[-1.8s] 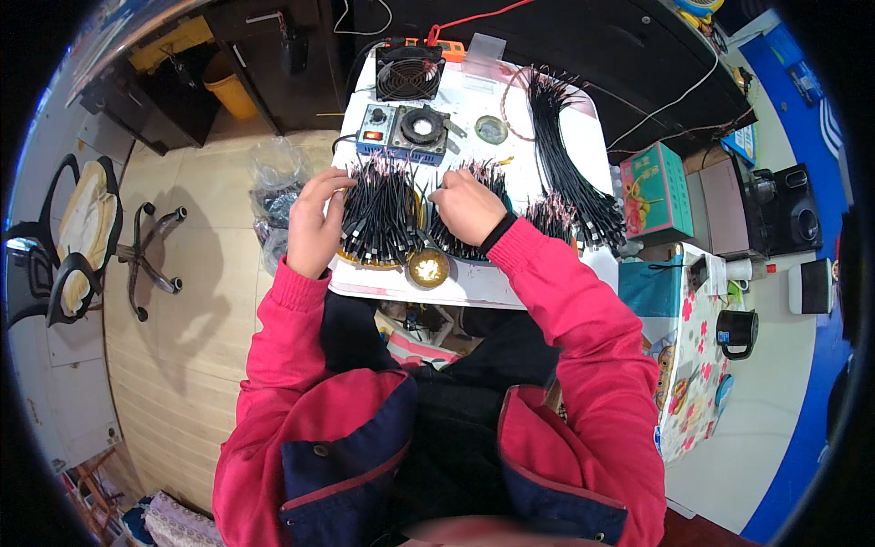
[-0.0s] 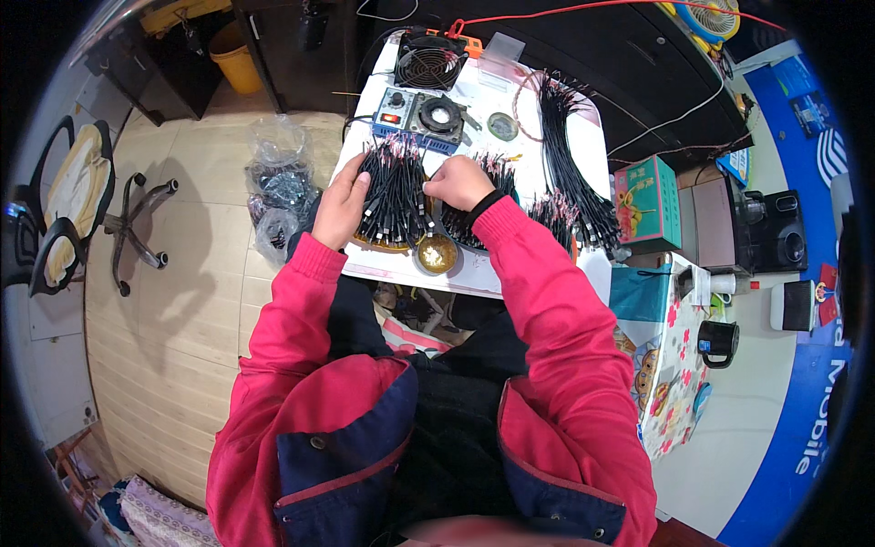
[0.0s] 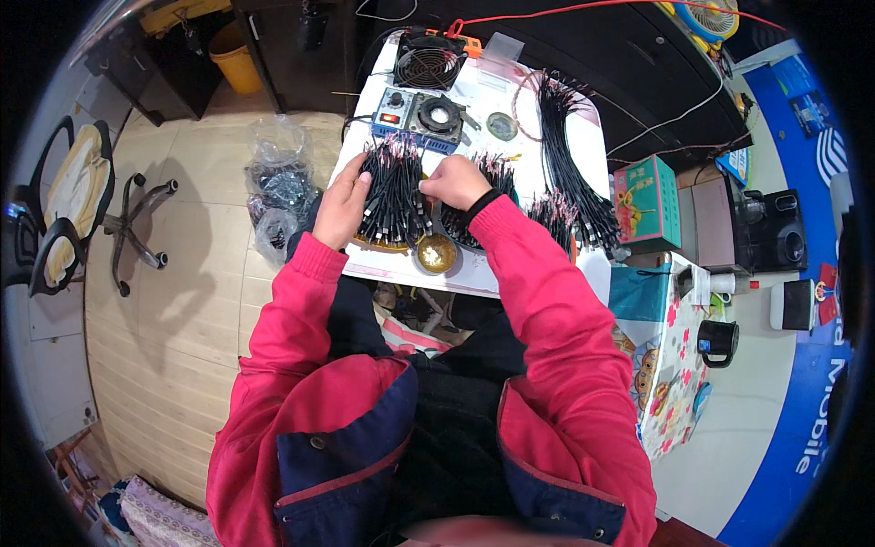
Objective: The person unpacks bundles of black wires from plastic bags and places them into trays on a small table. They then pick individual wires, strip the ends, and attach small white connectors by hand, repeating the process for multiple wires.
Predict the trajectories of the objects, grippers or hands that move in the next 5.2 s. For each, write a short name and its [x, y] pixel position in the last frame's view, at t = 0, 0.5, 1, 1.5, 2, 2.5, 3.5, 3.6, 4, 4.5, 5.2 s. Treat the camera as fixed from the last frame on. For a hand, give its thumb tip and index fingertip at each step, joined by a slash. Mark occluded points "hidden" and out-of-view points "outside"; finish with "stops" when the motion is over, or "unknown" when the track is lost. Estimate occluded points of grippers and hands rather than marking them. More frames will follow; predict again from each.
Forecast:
short black cable: [421, 200] [425, 203] [448, 278] [468, 331] [466, 318] [413, 265] [394, 284] [390, 279] [435, 264] [442, 265] [479, 257]
short black cable: hidden hidden hidden hidden hidden hidden hidden hidden hidden [491, 208] [473, 279]
left hand: [364, 175]/[364, 155] [352, 172]/[351, 154] [447, 263]/[456, 259] [462, 327]/[470, 326] [454, 315]/[464, 311] [404, 271]/[409, 262] [391, 288]/[394, 287] [391, 279]/[395, 279] [428, 262]/[435, 260] [443, 253]/[450, 253] [478, 250]/[484, 247]
right hand: [422, 188]/[433, 193] [428, 181]/[443, 197] [449, 301]/[460, 292] [492, 329]/[491, 310] [488, 311]/[483, 305] [446, 331]/[447, 331] [419, 314]/[427, 321] [419, 318]/[428, 325] [515, 238]/[514, 246] [492, 207]/[500, 216] [474, 310]/[478, 306]

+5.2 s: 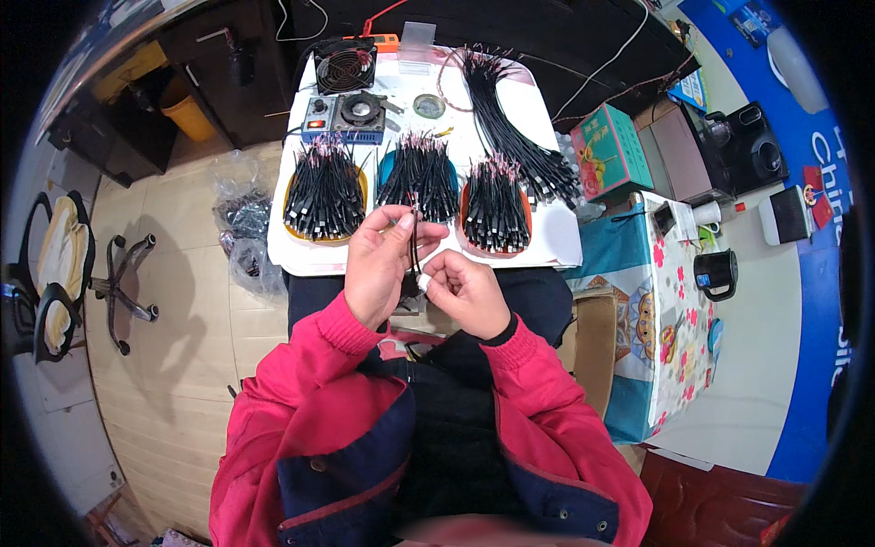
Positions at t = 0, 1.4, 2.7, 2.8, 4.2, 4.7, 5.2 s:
short black cable: [410, 226] [457, 270] [451, 253] [451, 253] [462, 271] stops
left hand: [406, 218]/[414, 215] [452, 273]/[457, 276] [451, 251]/[457, 251] [451, 253]/[456, 252] [455, 267]/[465, 277] [459, 273]/[468, 281] [459, 279]/[468, 279]
right hand: [426, 283]/[430, 279] [496, 234]/[496, 223] [468, 252]/[468, 245] [469, 254]/[469, 246] [482, 268]/[484, 257] [479, 274]/[479, 262] [481, 276]/[483, 262]

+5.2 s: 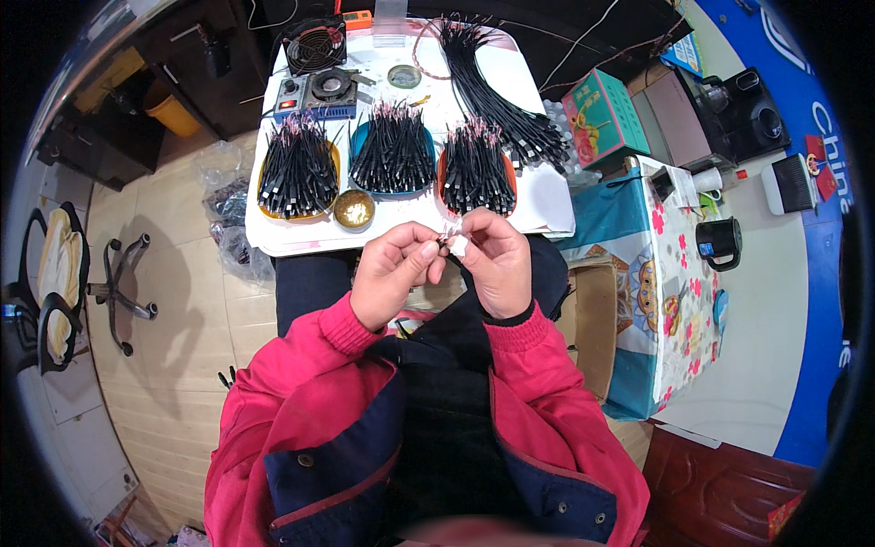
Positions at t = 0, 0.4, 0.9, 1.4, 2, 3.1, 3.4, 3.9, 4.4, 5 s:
short black cable: [440, 245] [439, 244] [442, 248] [451, 274] [451, 237] [389, 288] [393, 273] [395, 281] [386, 282] [368, 243]
long black cable: hidden hidden hidden hidden hidden hidden hidden [487, 94] [495, 75] [383, 265]
left hand: [432, 247]/[442, 247] [431, 244]/[442, 241] [432, 248]/[444, 247] [441, 278]/[453, 274] [444, 242]/[458, 248] [398, 237]/[407, 248] [401, 233]/[408, 241] [403, 233]/[414, 244] [394, 233]/[406, 241] [364, 161]/[379, 166]
right hand: [456, 243]/[458, 229] [456, 246]/[448, 235] [460, 244]/[452, 235] [467, 264]/[452, 242] [457, 223]/[445, 207] [509, 115]/[514, 113] [498, 113]/[512, 99] [504, 113]/[506, 111] [514, 100]/[522, 98] [428, 308]/[429, 296]

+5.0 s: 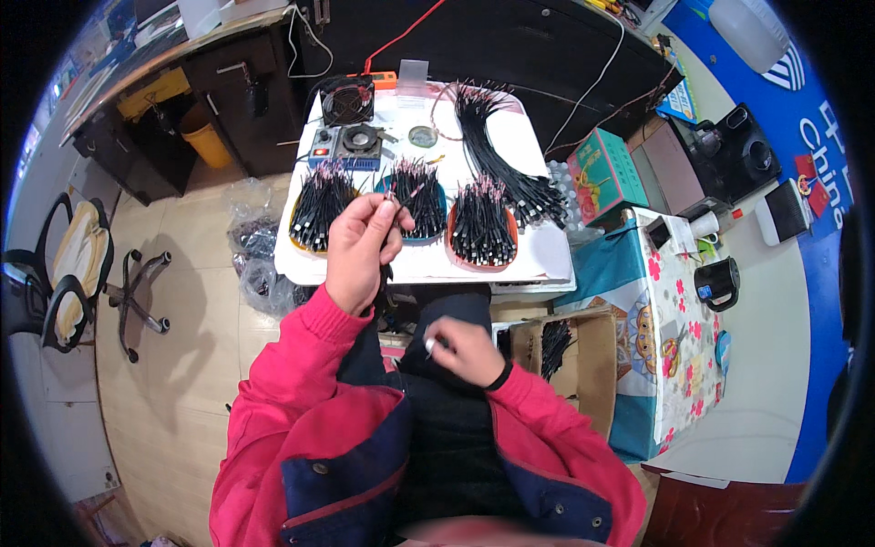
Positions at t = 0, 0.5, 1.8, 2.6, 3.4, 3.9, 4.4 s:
short black cable: [386, 271] [396, 244] [417, 282] [423, 289] [415, 296] [415, 301] [417, 319]
long black cable: [396, 294] [405, 243] hidden hidden hidden hidden hidden
left hand: [387, 203]/[400, 208] [391, 247]/[400, 244] [412, 286]/[424, 298] [418, 294]/[430, 298] [411, 296]/[420, 307] [414, 303]/[420, 314] [410, 322]/[415, 336]
right hand: [433, 339]/[435, 328] [429, 248]/[428, 231] [431, 268]/[417, 261] [432, 275]/[414, 258] [424, 284]/[404, 268] [420, 288]/[421, 300] [460, 305]/[456, 291]

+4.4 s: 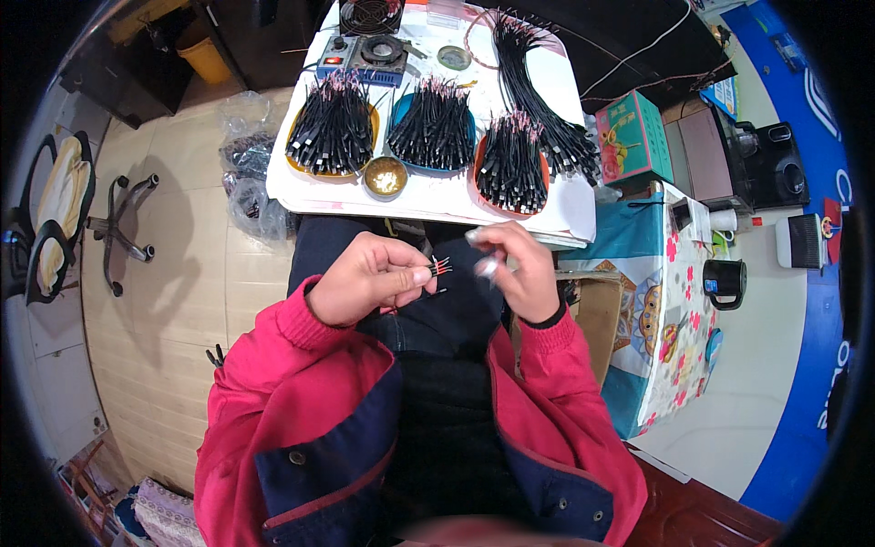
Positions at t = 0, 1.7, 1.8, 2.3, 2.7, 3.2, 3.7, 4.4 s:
short black cable: [435, 269] [437, 267] [436, 274] [439, 304] [440, 301] [435, 286] [437, 303] [439, 299]
left hand: [427, 272]/[430, 289] [428, 279]/[431, 275] [426, 283]/[429, 278] [433, 304]/[439, 312] [434, 302]/[440, 302] [419, 284]/[431, 292] [427, 300]/[439, 301] [431, 296]/[434, 293]
right hand: [484, 256]/[481, 239] [451, 273]/[450, 263] [452, 274]/[446, 264] [459, 310]/[460, 282] [460, 306]/[462, 296] [457, 297]/[464, 280] [455, 308]/[462, 298] [455, 301]/[454, 297]

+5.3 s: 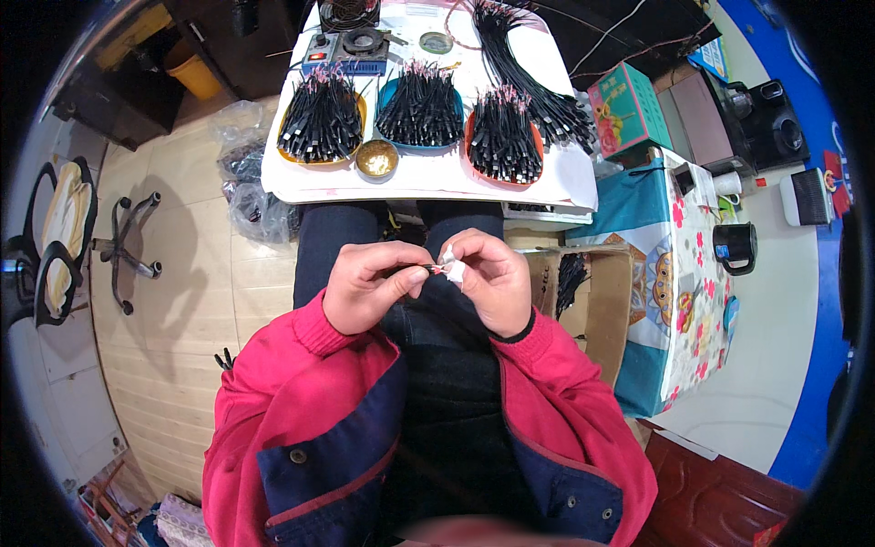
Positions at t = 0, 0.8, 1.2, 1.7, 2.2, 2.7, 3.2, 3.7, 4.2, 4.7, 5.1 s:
short black cable: [432, 268] [310, 182] [320, 177] [372, 159] [320, 175] [363, 113] [347, 40] [348, 34] [355, 37] [419, 213] [705, 290]
long black cable: hidden hidden hidden hidden hidden [348, 191] [314, 195] [308, 198] [315, 186] [421, 226] [690, 305]
left hand: [423, 273]/[431, 266] [365, 178]/[370, 168] [377, 176]/[385, 164] [361, 169]/[367, 154] [374, 171]/[382, 163] [346, 119]/[356, 100] [345, 46]/[345, 44] [342, 48]/[341, 48] [349, 40]/[350, 38] [435, 167]/[448, 142] [418, 232]/[428, 228]
right hand: [451, 270]/[449, 254] [400, 194]/[410, 170] [397, 194]/[406, 171] [406, 191]/[409, 172] [412, 189]/[409, 171] [412, 195]/[407, 176] [412, 198]/[407, 178] [409, 202]/[406, 179] [422, 198]/[414, 182] [395, 241]/[399, 192] [663, 315]/[654, 304]

